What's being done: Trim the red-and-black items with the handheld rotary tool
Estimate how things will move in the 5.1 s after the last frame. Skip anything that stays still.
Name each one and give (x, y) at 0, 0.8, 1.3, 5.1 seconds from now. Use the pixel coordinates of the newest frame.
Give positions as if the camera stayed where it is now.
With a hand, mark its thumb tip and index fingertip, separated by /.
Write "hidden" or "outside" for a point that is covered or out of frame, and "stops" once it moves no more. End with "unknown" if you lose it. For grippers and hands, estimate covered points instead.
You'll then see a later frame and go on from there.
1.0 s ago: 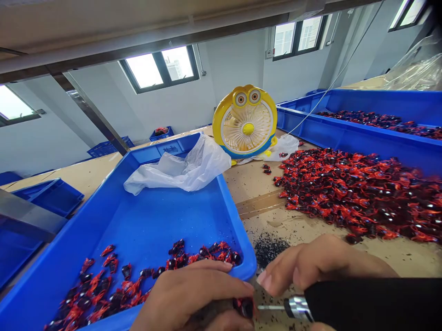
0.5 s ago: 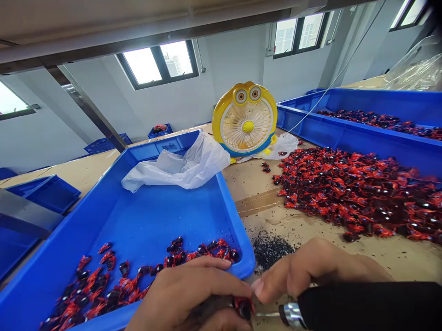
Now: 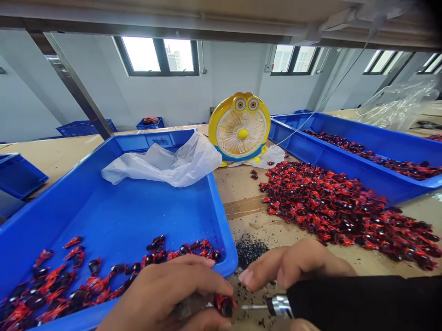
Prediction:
black handheld rotary tool: (352, 303) (338, 311) (322, 321) hidden
left hand: (236, 319)/(232, 301) (233, 325)/(233, 305) (235, 325)/(235, 309) unknown
right hand: (290, 329)/(284, 294) (263, 312)/(269, 302) (265, 324)/(251, 314) unknown

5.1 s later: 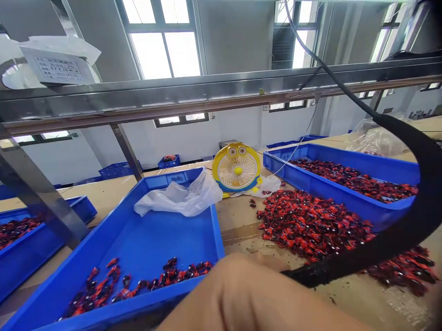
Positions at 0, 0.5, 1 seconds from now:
black handheld rotary tool: hidden (283, 291) (260, 261)

